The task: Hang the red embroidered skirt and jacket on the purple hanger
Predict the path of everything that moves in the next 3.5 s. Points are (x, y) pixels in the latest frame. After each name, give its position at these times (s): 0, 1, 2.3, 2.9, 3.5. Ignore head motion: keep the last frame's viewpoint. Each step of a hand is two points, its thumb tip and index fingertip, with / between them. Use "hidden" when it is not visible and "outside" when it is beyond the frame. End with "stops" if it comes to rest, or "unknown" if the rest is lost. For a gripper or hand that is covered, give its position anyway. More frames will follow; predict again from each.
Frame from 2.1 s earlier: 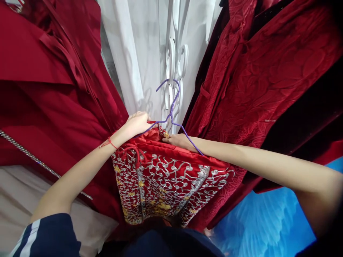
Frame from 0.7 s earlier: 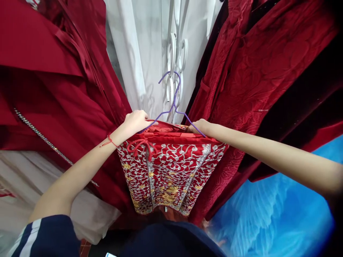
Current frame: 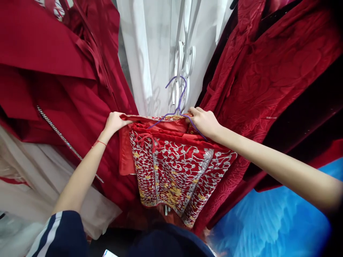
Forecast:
red and gold embroidered jacket: (155, 123) (153, 169) (143, 163) (152, 153) (153, 153)
left hand: (131, 119)/(127, 119) (170, 151)/(168, 147) (152, 138)/(136, 134) stops
right hand: (189, 118)/(189, 121) (198, 119)/(198, 120) (216, 143)/(215, 144) (250, 130)/(246, 128) (246, 124)/(254, 133)

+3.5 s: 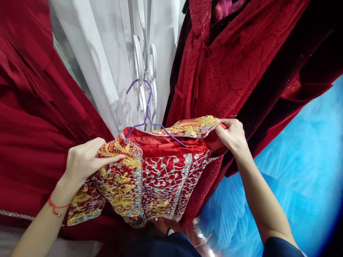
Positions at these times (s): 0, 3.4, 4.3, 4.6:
red and gold embroidered jacket: (124, 176) (144, 163) (145, 166) (146, 167)
left hand: (120, 153)/(99, 156) (139, 210)/(138, 210) (153, 222)/(153, 221) (154, 223)/(156, 229)
right hand: (212, 123)/(219, 131) (166, 207)/(169, 206) (160, 228)/(165, 237) (166, 234)/(166, 224)

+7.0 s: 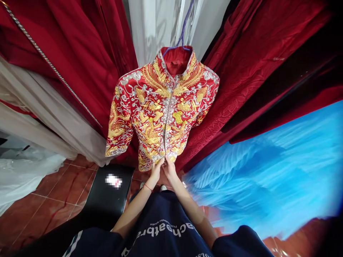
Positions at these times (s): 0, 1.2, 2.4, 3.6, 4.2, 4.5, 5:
red and gold embroidered jacket: (163, 114) (164, 114) (158, 105) (160, 111) (159, 109) (161, 111) (165, 105)
left hand: (164, 159)/(163, 158) (164, 160)/(162, 158) (157, 136)/(155, 137) (122, 77)/(121, 82) (117, 79)/(113, 80) (120, 83)/(116, 83) (148, 74)/(145, 64)
right hand: (166, 156)/(165, 160) (164, 156)/(165, 159) (168, 81)/(166, 92) (209, 103)/(210, 101) (209, 128)/(214, 129) (209, 134)/(212, 140) (204, 83)/(217, 74)

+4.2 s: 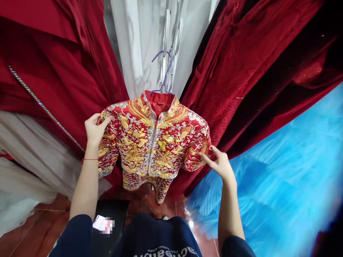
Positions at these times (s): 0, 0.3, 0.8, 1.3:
red and gold embroidered jacket: (153, 139) (154, 140) (158, 135) (160, 133)
left hand: (111, 116)/(107, 116) (114, 119)/(110, 117) (141, 110)/(137, 102) (144, 97)/(135, 106)
right hand: (200, 153)/(205, 152) (201, 157)/(205, 161) (189, 116)/(197, 108) (187, 99)/(192, 110)

